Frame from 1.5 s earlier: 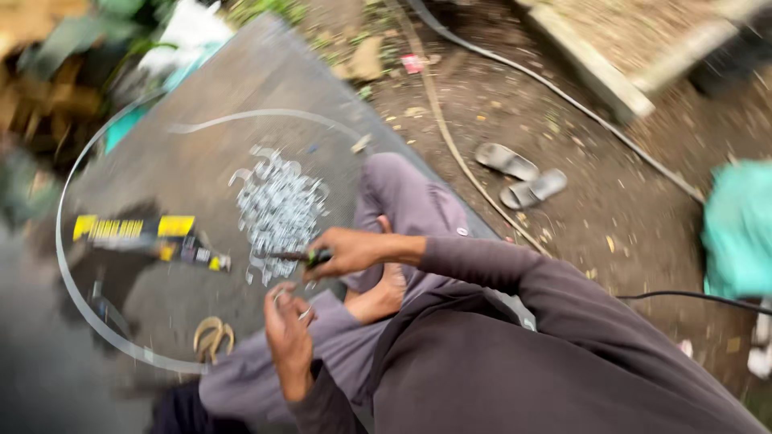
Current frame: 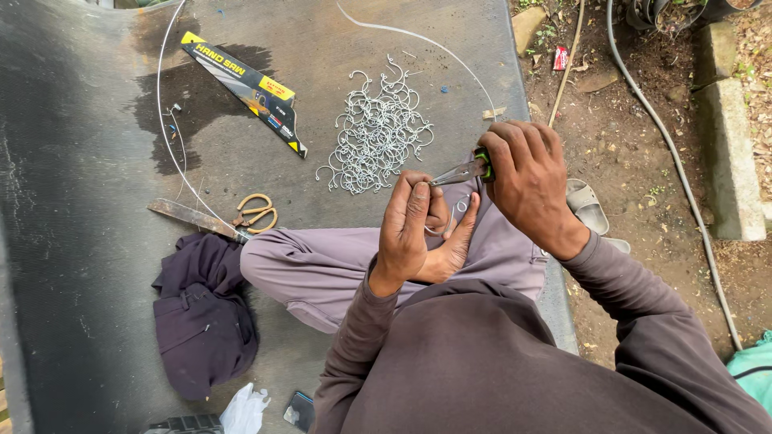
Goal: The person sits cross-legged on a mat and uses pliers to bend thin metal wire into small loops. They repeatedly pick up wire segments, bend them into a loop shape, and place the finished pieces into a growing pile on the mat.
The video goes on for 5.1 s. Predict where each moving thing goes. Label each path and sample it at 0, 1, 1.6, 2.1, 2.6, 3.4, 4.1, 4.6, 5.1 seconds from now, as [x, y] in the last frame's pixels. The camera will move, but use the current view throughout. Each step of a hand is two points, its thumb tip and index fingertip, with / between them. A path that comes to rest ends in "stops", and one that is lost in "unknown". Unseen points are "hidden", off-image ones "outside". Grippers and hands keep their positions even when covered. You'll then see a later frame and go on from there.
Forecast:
green and black needle-nose pliers: [473, 169] [500, 280] [469, 254] [457, 192] [447, 197] [437, 171] [430, 188] [433, 122] [450, 54]
small bent wire hook: [442, 217] [433, 295] [413, 256] [418, 176] [417, 185] [381, 173] [401, 181] hidden hidden
long thin metal wire: [432, 42] [432, 42] [432, 42] [432, 42] [432, 42] [432, 42] [432, 42] [432, 42] [384, 35]
left hand: [422, 188]/[435, 193] [448, 283]/[465, 278] [424, 225]/[426, 214] [402, 184]/[409, 185] [408, 170]/[400, 180] [391, 158]/[401, 161] [382, 190]/[385, 179] [356, 198]/[363, 191] [346, 184]/[352, 178]
right hand: [487, 160]/[486, 138] [521, 300]/[549, 295] [484, 284]/[487, 303] [451, 213]/[449, 198] [447, 205]/[457, 191] [452, 175]/[452, 164] [410, 196]/[412, 197] [408, 131]/[430, 137] [420, 59]/[432, 55]

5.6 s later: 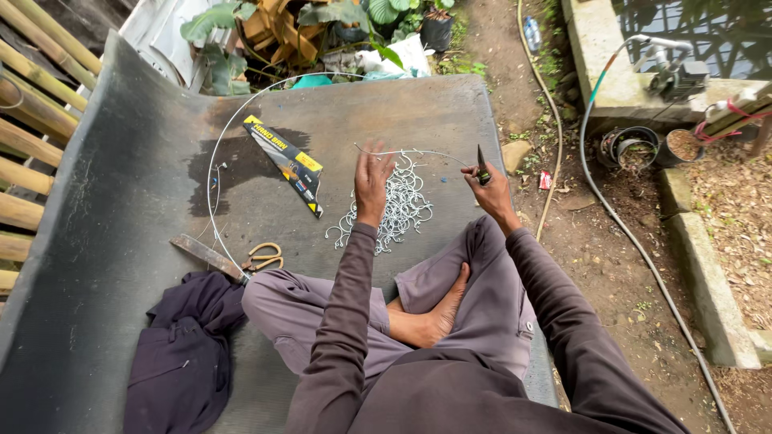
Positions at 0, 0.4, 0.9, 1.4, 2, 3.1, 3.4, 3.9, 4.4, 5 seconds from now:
green and black needle-nose pliers: [482, 170] [488, 169] [526, 190] [527, 202] [499, 194] [433, 190] [471, 190] [481, 209] [466, 257] [471, 257]
long thin metal wire: [422, 152] [422, 146] [452, 146] [482, 146] hidden [384, 178] [433, 182] [451, 189] stops
left hand: [370, 135]/[372, 119] [407, 182]/[408, 161] [262, 311]/[268, 313] [285, 279]/[288, 278] [249, 293]/[246, 293] [353, 169]/[354, 149] [409, 193]/[405, 173] [427, 199]/[437, 188] [446, 215]/[452, 210] [449, 216]/[455, 211]
right hand: [457, 163]/[468, 165] [466, 157]/[475, 158] [496, 178]/[502, 173] [496, 190]/[502, 188] [478, 205]/[480, 202] [420, 193]/[421, 187] [449, 192]/[452, 188] [476, 204]/[455, 207] [471, 278]/[456, 291] [479, 277]/[474, 296]

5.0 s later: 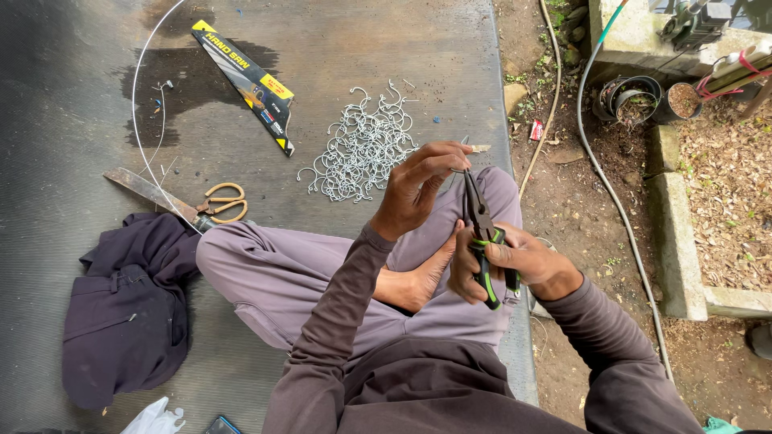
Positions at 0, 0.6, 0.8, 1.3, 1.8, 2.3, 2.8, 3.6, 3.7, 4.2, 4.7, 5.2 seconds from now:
green and black needle-nose pliers: [481, 224] [538, 241] [554, 227] [581, 198] [580, 178] [548, 178] [529, 173] [481, 163] [482, 163] [484, 162] [484, 168] [493, 162]
small bent wire hook: hidden [518, 181] [530, 184] [559, 170] [564, 147] [534, 144] [488, 116] [478, 132] [479, 132] [477, 133] [472, 113] [474, 112]
left hand: [456, 171]/[464, 165] [514, 164]/[510, 156] [526, 163]/[522, 156] [539, 153]/[527, 155] [540, 146]/[511, 165] [514, 147]/[499, 177] [463, 146]/[467, 143] [451, 163]/[450, 155] [451, 164]/[449, 155] [451, 164]/[450, 156] [449, 159]/[445, 144] [449, 149]/[457, 127]
right hand: [491, 252]/[478, 270] [522, 280]/[538, 279] [542, 239]/[560, 233] [581, 167]/[605, 180] [585, 152]/[599, 165] [552, 158]/[563, 171] [527, 162]/[543, 158] [480, 169]/[500, 159] [480, 170]/[500, 160] [483, 168]/[499, 155] [474, 187]/[495, 171] [486, 184]/[497, 161]

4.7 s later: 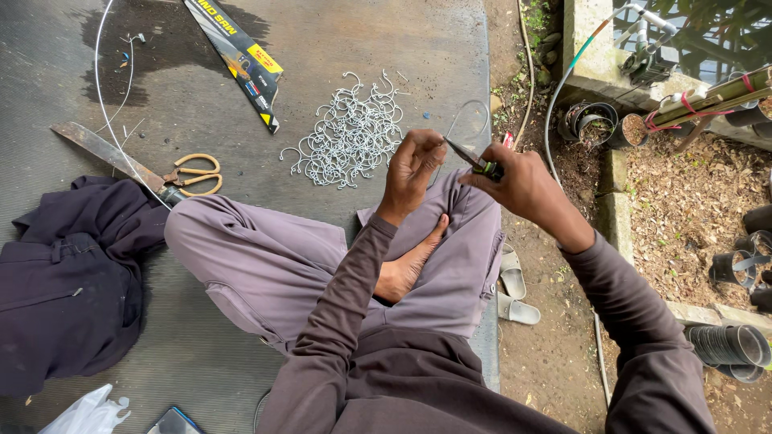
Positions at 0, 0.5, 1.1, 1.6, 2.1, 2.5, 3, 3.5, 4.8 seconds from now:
green and black needle-nose pliers: [476, 163] [487, 158] [484, 142] [487, 174] [490, 189] [475, 201] [496, 172] [481, 180] [433, 162]
small bent wire hook: [472, 106] [475, 104] [477, 98] [465, 143] [450, 177] [430, 165] [445, 152] [456, 147] [394, 138]
left hand: [446, 150]/[442, 134] [448, 138]/[458, 117] [449, 131]/[457, 112] [443, 160]/[445, 128] [437, 163]/[450, 135] [436, 166]/[452, 144] [455, 153]/[463, 123] [448, 159]/[457, 136] [383, 119]/[400, 125]
right hand: [466, 181]/[486, 167] [478, 179]/[490, 157] [503, 139]/[514, 131] [505, 212]/[513, 194] [515, 233]/[495, 215] [509, 245]/[483, 227] [513, 189]/[532, 177] [487, 221]/[493, 206] [453, 163]/[457, 142]

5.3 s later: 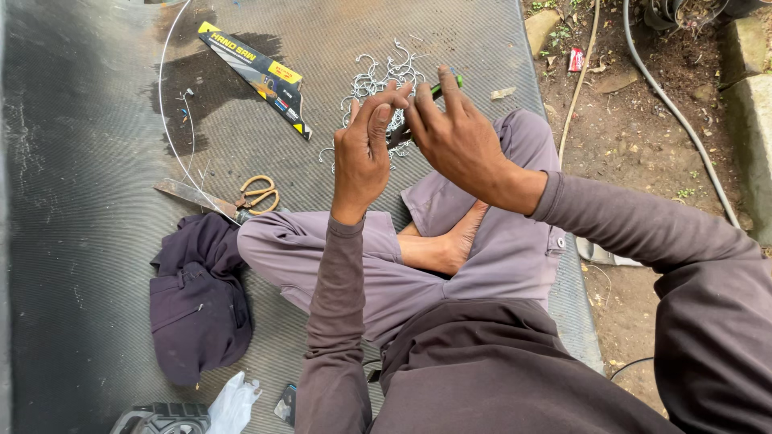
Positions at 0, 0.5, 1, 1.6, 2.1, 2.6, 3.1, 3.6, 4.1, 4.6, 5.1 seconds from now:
green and black needle-nose pliers: [408, 124] [401, 128] [388, 134] [415, 88] [446, 131] [454, 141] [467, 135] [435, 136] [430, 141] [451, 145] [460, 143]
small bent wire hook: hidden hidden hidden [314, 121] [400, 131] [428, 174] [440, 167] [395, 168] [390, 166] [422, 180] [430, 186]
left hand: [384, 106]/[401, 104] [378, 113]/[396, 103] [370, 108]/[389, 108] [278, 126]/[303, 107] [373, 139]/[401, 116] [401, 148]/[408, 142] [418, 149]/[428, 131] [390, 146]/[396, 132] [384, 145]/[383, 138] [402, 156]/[407, 142] [412, 160]/[420, 144]
right hand: [424, 124]/[416, 93] [416, 128]/[407, 94] [404, 121]/[420, 106] [428, 86]/[436, 75] [420, 154]/[427, 162] [440, 166]/[438, 168] [485, 140]/[481, 111] [458, 134]/[469, 118] [449, 139]/[464, 126] [476, 141]/[478, 131] [466, 134]/[473, 119]

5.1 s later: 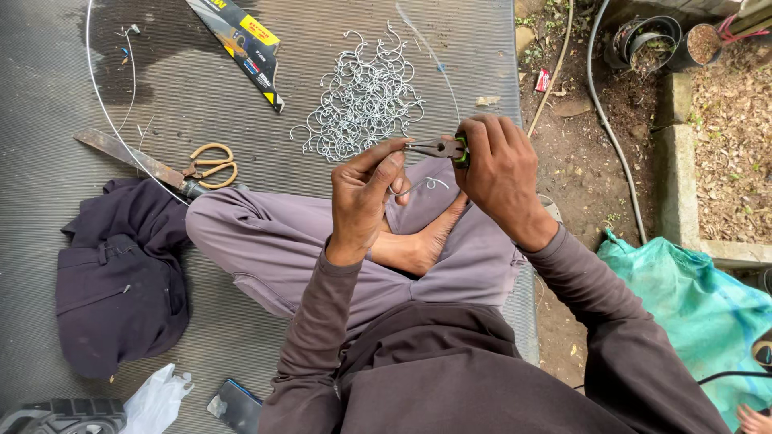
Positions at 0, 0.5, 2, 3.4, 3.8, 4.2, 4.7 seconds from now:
green and black needle-nose pliers: [448, 148] [455, 204] [450, 183] [450, 158] [448, 140] [435, 145] [417, 160]
small bent wire hook: [413, 188] [386, 229] [413, 156] [404, 140] [400, 137] [394, 123] [384, 117]
left hand: [399, 158]/[408, 142] [406, 186]/[419, 168] [394, 154]/[397, 161] [392, 120]/[413, 120] [421, 151]/[433, 127] [364, 114]/[394, 112] [359, 112]/[380, 107]
right hand: [454, 140]/[465, 126] [465, 236]/[474, 232] [440, 199]/[446, 189] [452, 167]/[464, 157] [421, 155]/[423, 156] [419, 158]/[418, 155] [407, 172]/[417, 165]

